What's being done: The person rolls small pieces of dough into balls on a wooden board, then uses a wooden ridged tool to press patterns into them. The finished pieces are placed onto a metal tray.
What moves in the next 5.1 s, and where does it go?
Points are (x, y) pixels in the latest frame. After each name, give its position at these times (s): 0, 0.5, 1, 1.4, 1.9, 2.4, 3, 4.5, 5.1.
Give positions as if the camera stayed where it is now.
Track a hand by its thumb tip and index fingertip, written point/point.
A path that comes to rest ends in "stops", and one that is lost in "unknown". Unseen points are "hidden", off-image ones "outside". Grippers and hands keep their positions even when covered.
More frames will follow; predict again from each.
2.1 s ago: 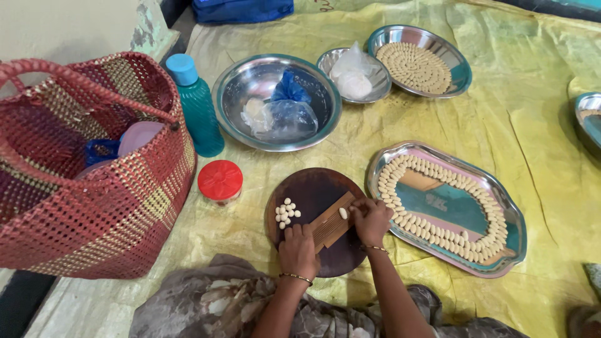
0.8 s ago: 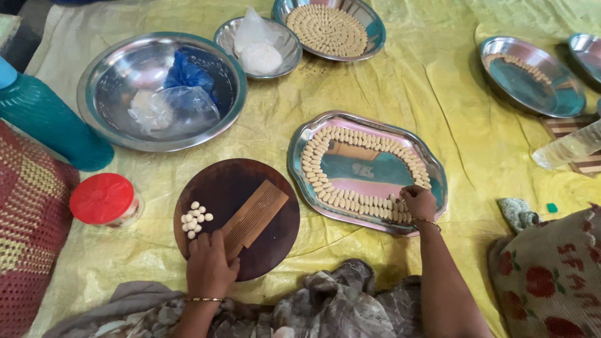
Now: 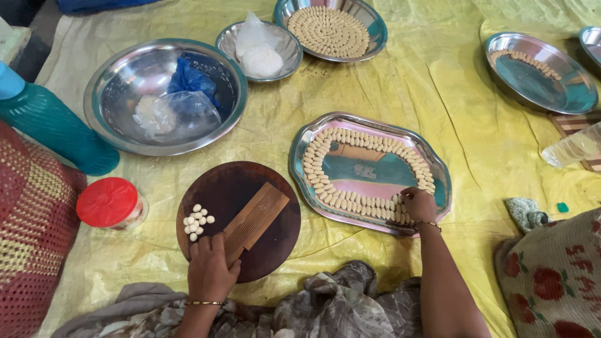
oblong steel tray: (369, 173) (369, 173) (371, 174) (369, 176) (358, 190) stops
small dough piece: (210, 219) (210, 219) (210, 219) (210, 219) (210, 219) (208, 217) (254, 227) (256, 219) (260, 215)
left hand: (242, 261)/(223, 230) (243, 258)/(224, 228) (245, 255)/(225, 220) (236, 262)/(215, 230) (211, 248)/(200, 224) (230, 268)/(208, 241) (231, 261)/(213, 229) (237, 263)/(222, 234) (236, 263)/(219, 233)
right hand: (398, 191)/(398, 186) (397, 192)/(398, 187) (348, 225)/(362, 214) (343, 210)/(341, 203) (285, 201)/(291, 196) (190, 223)/(192, 212) (237, 232)/(244, 224) (244, 212)/(261, 207) (246, 207)/(266, 201)

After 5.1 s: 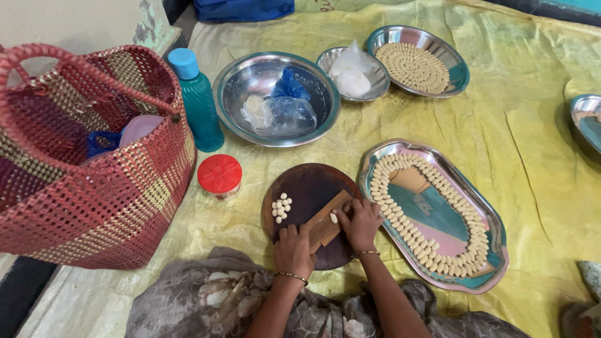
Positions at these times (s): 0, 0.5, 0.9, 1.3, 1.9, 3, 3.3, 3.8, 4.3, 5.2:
small dough piece: (333, 217) (333, 217) (351, 219) (426, 229) (442, 249) hidden hidden hidden hidden hidden
small dough piece: (288, 201) (288, 201) (288, 201) (288, 201) (288, 201) (288, 201) (288, 198) (296, 196) (329, 226) (327, 226)
right hand: (328, 206)/(346, 205) (320, 212)/(333, 208) (349, 203)/(350, 207) (426, 216)/(421, 214) (438, 238)/(441, 242) (338, 208)/(338, 202) (281, 200)/(273, 189) (285, 194)/(289, 187) (321, 227)/(327, 221) (323, 218)/(334, 204)

